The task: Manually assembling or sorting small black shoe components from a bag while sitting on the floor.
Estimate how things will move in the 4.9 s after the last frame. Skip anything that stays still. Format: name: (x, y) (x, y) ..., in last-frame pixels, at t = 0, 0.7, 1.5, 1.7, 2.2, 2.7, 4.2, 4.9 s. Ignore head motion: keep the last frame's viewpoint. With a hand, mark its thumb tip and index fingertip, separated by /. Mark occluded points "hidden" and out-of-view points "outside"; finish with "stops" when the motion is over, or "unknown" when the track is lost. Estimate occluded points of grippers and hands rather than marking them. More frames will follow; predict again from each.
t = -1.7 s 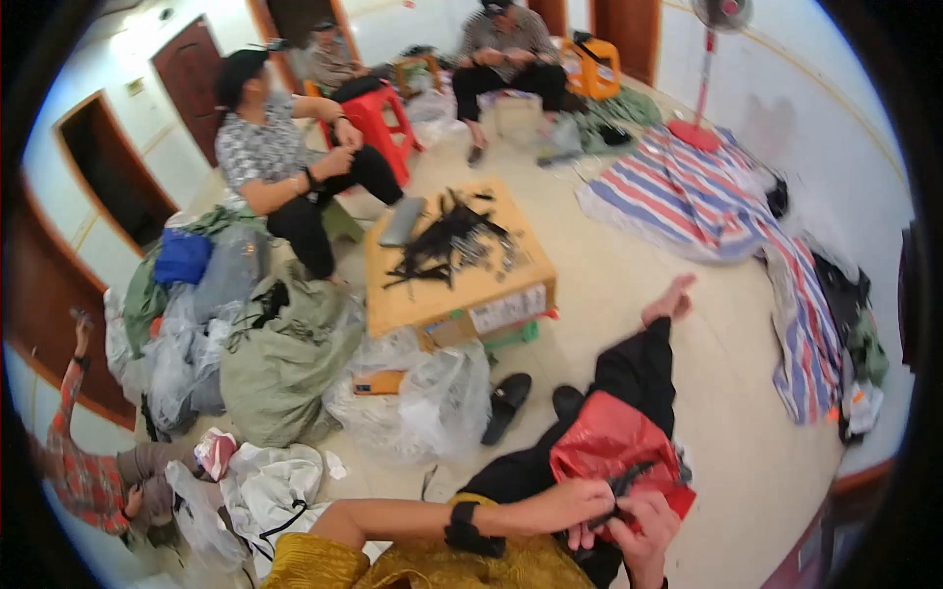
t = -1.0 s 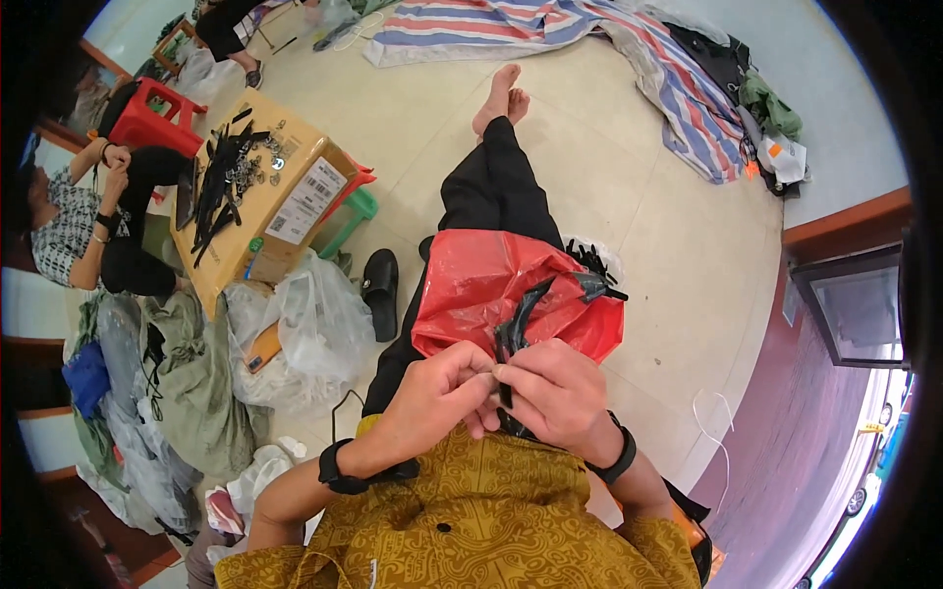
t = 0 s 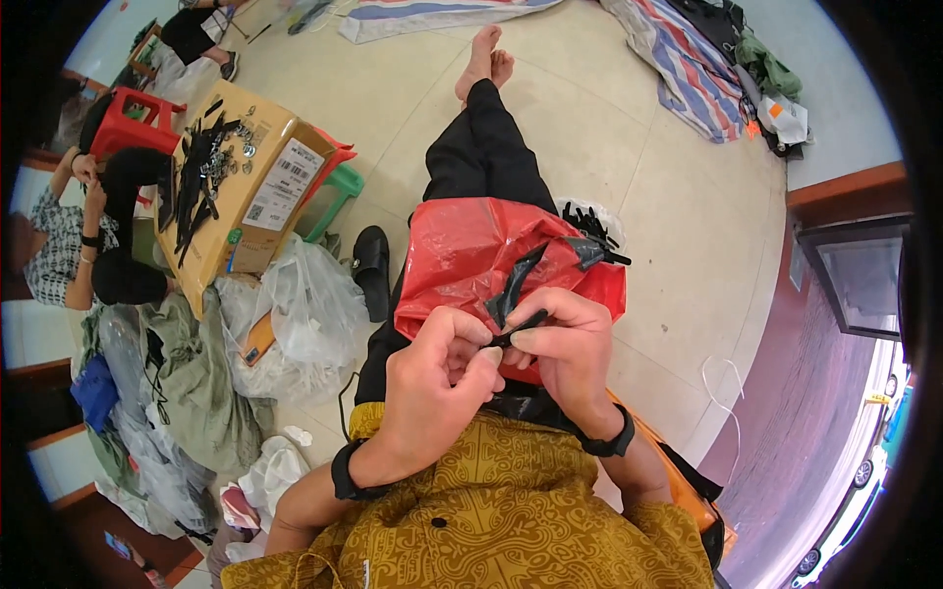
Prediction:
black strap with metal buckle: (510, 334) (512, 332) (511, 328) (512, 325) (543, 325) (566, 342) (544, 336) (535, 340)
left hand: (492, 351)/(480, 342) (484, 352)/(488, 326) (492, 341)/(491, 332) (497, 333)/(495, 328) (523, 330)/(519, 327) (546, 346)/(540, 346) (523, 339)/(520, 336) (518, 341)/(515, 339)
right hand: (519, 335)/(513, 321) (522, 321)/(519, 313) (522, 313)/(518, 308) (524, 308)/(521, 307) (557, 308)/(553, 309) (582, 325)/(580, 313) (559, 327)/(557, 317) (550, 340)/(551, 328)

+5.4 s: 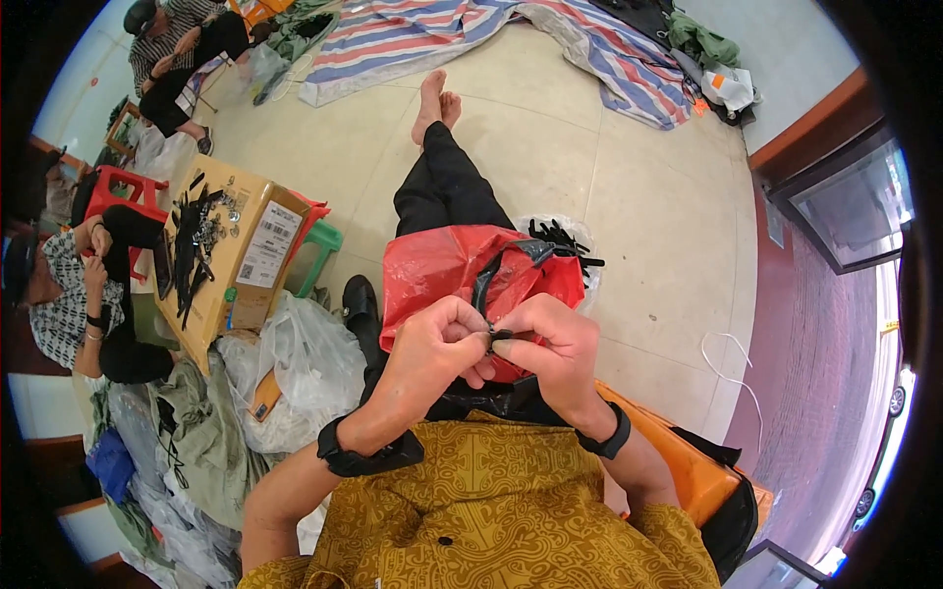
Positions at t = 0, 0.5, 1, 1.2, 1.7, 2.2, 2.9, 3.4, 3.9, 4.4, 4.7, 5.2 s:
black strap with metal buckle: (498, 337) (498, 331) (490, 334) (492, 337) (489, 334) (488, 342) (489, 354) (483, 342) (477, 322) (464, 296) (466, 282) (469, 290)
left hand: (484, 336)/(482, 333) (483, 330)/(481, 329) (484, 324)/(480, 328) (482, 326)/(481, 328) (487, 337)/(485, 329) (486, 358)/(481, 324) (483, 373)/(478, 323) (481, 360)/(478, 308) (471, 344)/(461, 286) (462, 322)/(458, 263) (463, 297)/(466, 244) (454, 305)/(458, 238)
right hand: (505, 340)/(506, 327) (502, 336)/(506, 326) (502, 333)/(504, 325) (503, 338)/(499, 323) (502, 341)/(500, 324) (501, 351)/(501, 334) (503, 360)/(506, 347) (499, 355)/(499, 330) (490, 331)/(492, 301) (480, 309)/(474, 278) (481, 294)/(472, 264) (475, 299)/(470, 261)

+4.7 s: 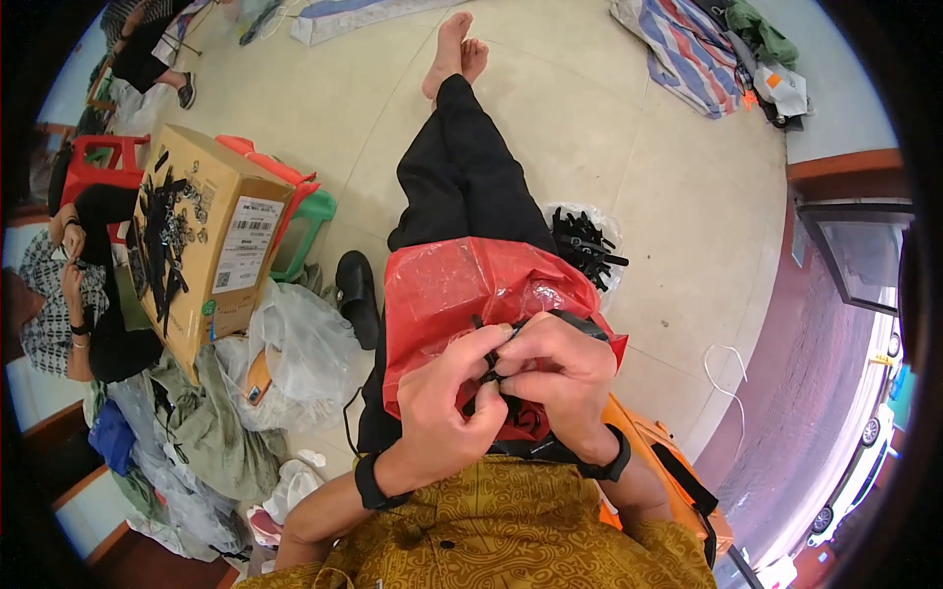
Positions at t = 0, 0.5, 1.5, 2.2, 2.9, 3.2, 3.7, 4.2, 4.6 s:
black strap with metal buckle: (491, 370) (496, 397) (503, 446) (504, 438) (517, 439) (512, 431) (513, 435) (485, 409) (493, 409)
left hand: (485, 381)/(498, 328) (475, 404)/(490, 337) (482, 455)/(510, 390) (484, 446)/(507, 385) (510, 475)/(520, 424) (501, 442)/(511, 418) (497, 434)/(498, 421) (472, 394)/(480, 374) (462, 382)/(479, 341)
right hand: (506, 378)/(501, 351) (501, 402)/(501, 359) (517, 439)/(506, 432) (521, 442)/(509, 428) (537, 432)/(536, 417) (537, 437)/(534, 423) (524, 439)/(526, 431) (491, 411)/(488, 394) (477, 414)/(473, 379)

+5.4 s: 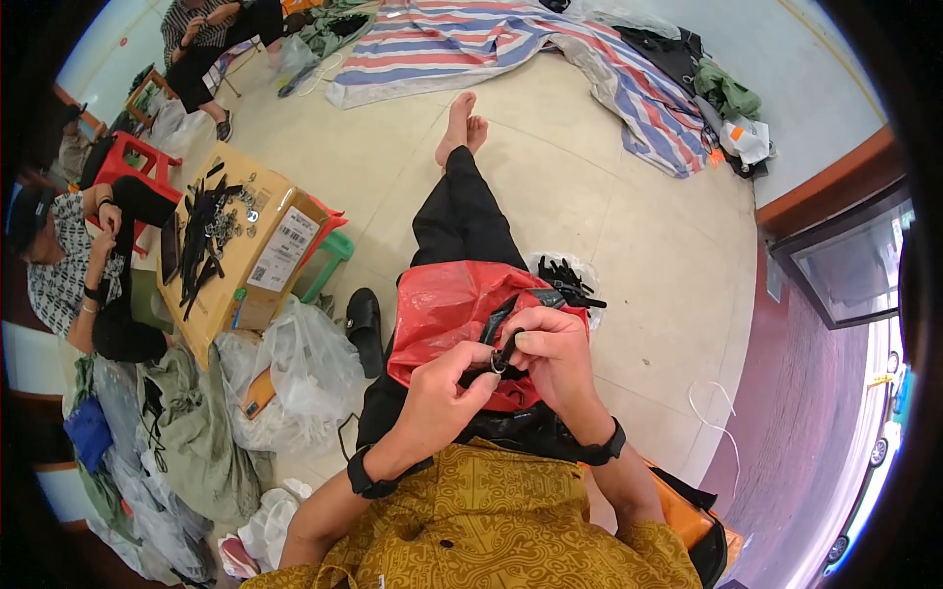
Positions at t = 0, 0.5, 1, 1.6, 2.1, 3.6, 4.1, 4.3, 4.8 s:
black strap with metal buckle: (502, 356) (505, 363) hidden hidden hidden (473, 352) (475, 354) (474, 357) (468, 349)
left hand: (492, 376)/(493, 356) (484, 369)/(493, 354) (513, 364)/(504, 351) (445, 344)/(436, 338) (447, 387)/(439, 380) (459, 363)/(455, 348) (457, 365)/(456, 355) (456, 369)/(457, 360) (457, 367)/(455, 350)
right hand: (518, 335)/(513, 324) (534, 353)/(516, 353) (546, 330)/(540, 334) (436, 312)/(450, 311) (441, 324)/(447, 325) (490, 341)/(477, 319) (488, 351)/(472, 332) (488, 356)/(471, 330) (481, 349)/(460, 326)

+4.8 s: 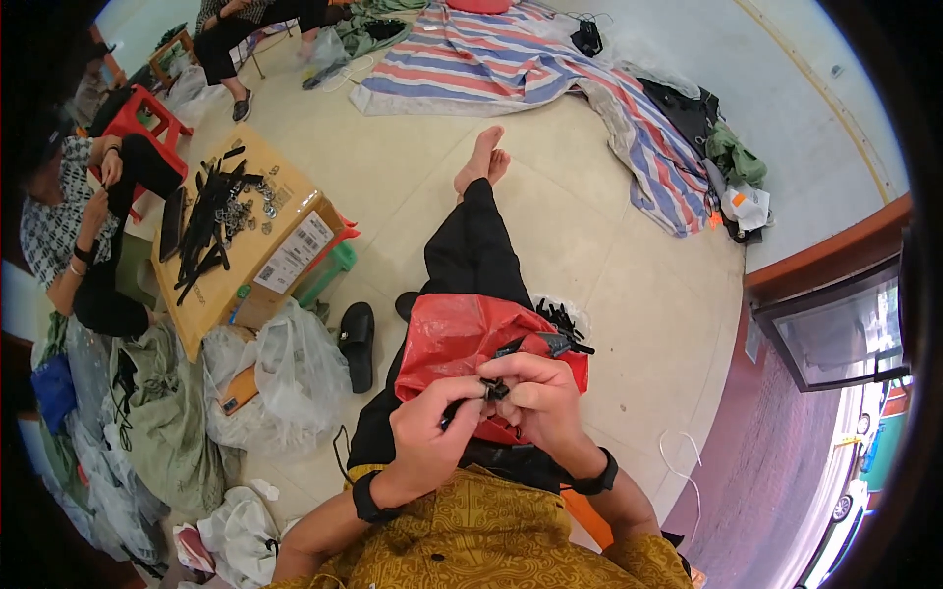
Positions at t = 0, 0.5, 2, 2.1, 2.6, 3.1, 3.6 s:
black strap with metal buckle: (492, 390) (486, 410) (510, 444) (511, 441) hidden hidden hidden
left hand: (478, 405)/(479, 390) (470, 414)/(478, 400) (494, 451)/(505, 446) (491, 446)/(501, 443) (513, 427)/(514, 421) (508, 449)/(504, 445) (478, 469)/(473, 456)
right hand: (505, 392)/(487, 368) (505, 417)/(495, 393) (518, 419)/(516, 403) (517, 417)/(517, 400) (488, 417)/(488, 404) (483, 438)/(485, 437) (489, 463)/(489, 456)

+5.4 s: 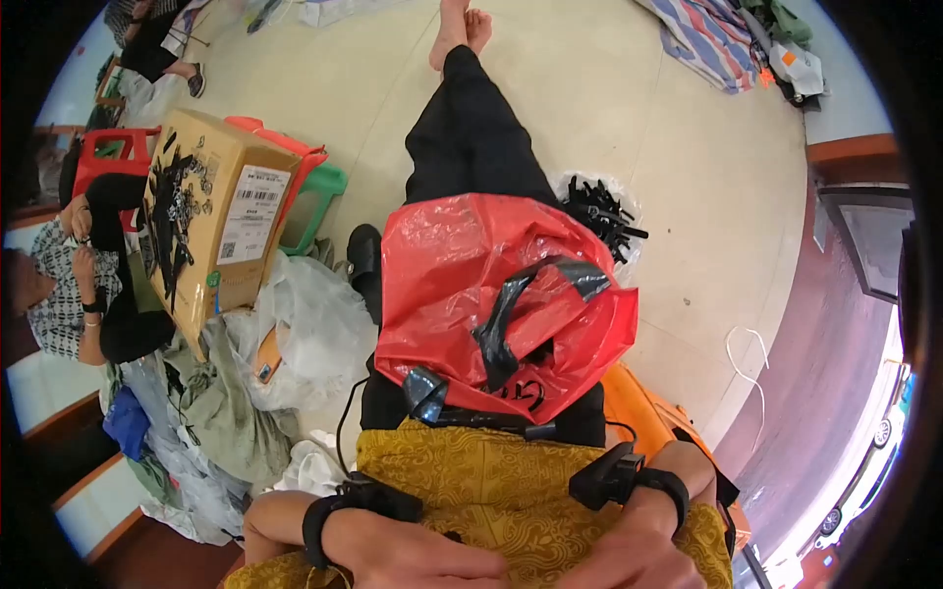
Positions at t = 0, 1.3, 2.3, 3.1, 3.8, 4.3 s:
red plastic bag with black tape: (501, 305) (494, 297) (485, 320) (510, 298) (501, 274) (519, 286)
left hand: outside (485, 361)/(491, 321) (387, 301)/(389, 281) (465, 241)/(466, 253) (273, 237)/(274, 228) (208, 206)/(195, 197)
right hand: outside (627, 218)/(625, 203) (518, 270)/(504, 256) (505, 415)/(500, 404) (498, 313)/(490, 296) (531, 323)/(516, 303)

